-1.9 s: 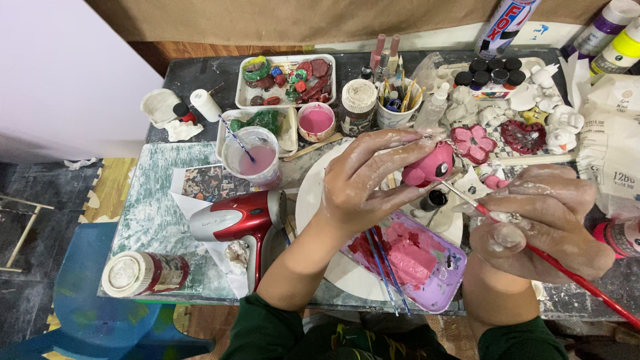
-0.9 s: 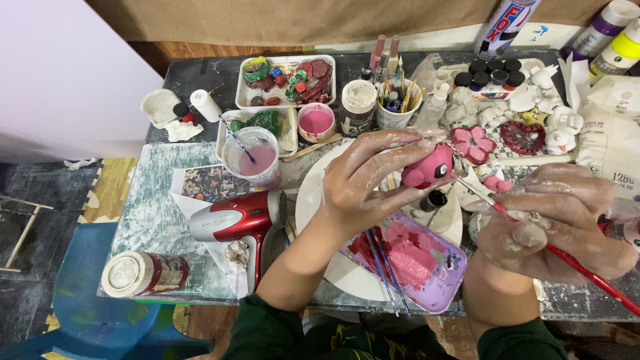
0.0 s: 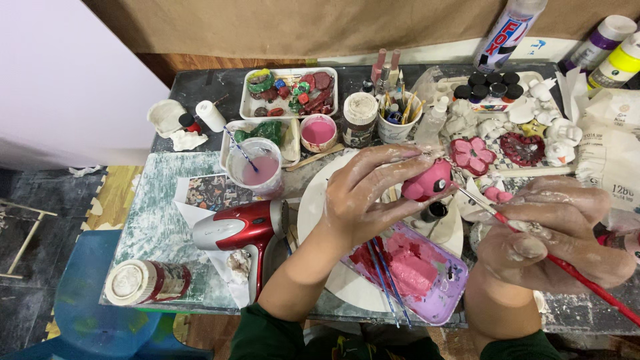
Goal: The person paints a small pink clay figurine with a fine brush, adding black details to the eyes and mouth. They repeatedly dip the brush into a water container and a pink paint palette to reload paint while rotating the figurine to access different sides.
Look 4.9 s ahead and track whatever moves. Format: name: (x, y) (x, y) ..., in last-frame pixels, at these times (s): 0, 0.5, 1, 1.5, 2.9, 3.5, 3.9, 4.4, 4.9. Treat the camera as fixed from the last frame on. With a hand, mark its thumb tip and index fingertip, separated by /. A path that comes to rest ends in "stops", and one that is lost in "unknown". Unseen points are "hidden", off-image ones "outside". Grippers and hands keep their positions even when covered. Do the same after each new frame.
pink clay figurine: (429, 181) (427, 182) (430, 181) (430, 182) (430, 173) (430, 171) (428, 168) (422, 167) (420, 168)
red-handled fine paintbrush: (553, 259) (554, 261) (554, 260) (548, 256) (526, 268) (508, 264) (513, 258) (516, 257) (519, 259)
left hand: (424, 203)/(423, 162) (424, 203)/(419, 162) (426, 202)/(423, 161) (425, 202)/(426, 162) (427, 193)/(431, 153) (418, 197)/(427, 151) (425, 192)/(423, 146) (426, 188)/(413, 144) (428, 191)/(411, 145)
right hand: (521, 241)/(560, 225) (520, 245)/(554, 231) (524, 246)/(561, 231) (524, 242)/(554, 231) (489, 253)/(496, 234) (479, 243)/(504, 237) (476, 236)/(490, 237) (480, 223)/(496, 236) (479, 236)/(492, 227)

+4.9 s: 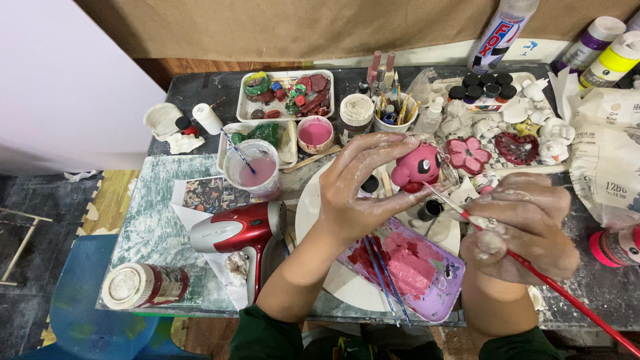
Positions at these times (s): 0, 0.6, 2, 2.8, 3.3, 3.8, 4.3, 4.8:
pink clay figurine: (416, 167) (415, 165) (415, 169) (415, 169) (415, 174) (419, 180) stops
red-handled fine paintbrush: (515, 256) (523, 257) (523, 251) (503, 255) (530, 257) (549, 270) (529, 271) (528, 271)
left hand: (424, 190)/(407, 144) (425, 189)/(405, 141) (427, 189)/(405, 147) (424, 194)/(405, 144) (426, 199)/(407, 147) (425, 206)/(415, 155) (430, 204)/(417, 157) (431, 206)/(417, 157)
right hand: (474, 234)/(487, 225) (479, 241)/(492, 224) (487, 225)/(508, 221) (461, 237)/(476, 228) (498, 240)/(524, 228) (526, 262)/(551, 248) (485, 250)/(522, 245) (485, 254)/(525, 246)

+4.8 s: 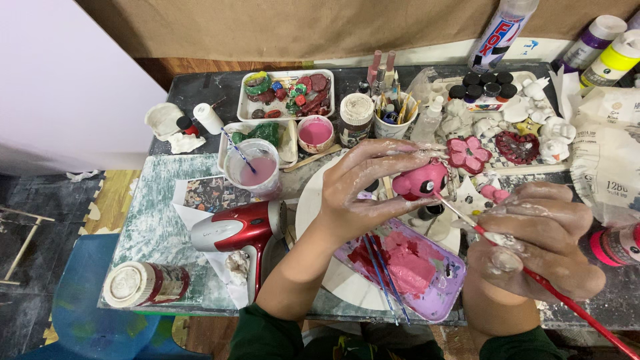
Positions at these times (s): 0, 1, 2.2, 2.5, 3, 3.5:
red-handled fine paintbrush: (527, 270) (502, 270) (512, 259) (518, 258) (521, 257) (523, 258)
left hand: (430, 205)/(417, 156) (417, 193)/(416, 152) (418, 191)/(414, 153) (418, 191)/(414, 153) (418, 189)/(415, 153) (433, 187)/(433, 141)
right hand: (484, 252)/(524, 244) (464, 243)/(499, 244) (481, 226)/(495, 233) (484, 226)/(485, 231) (484, 221)/(493, 224) (489, 217)/(496, 224)

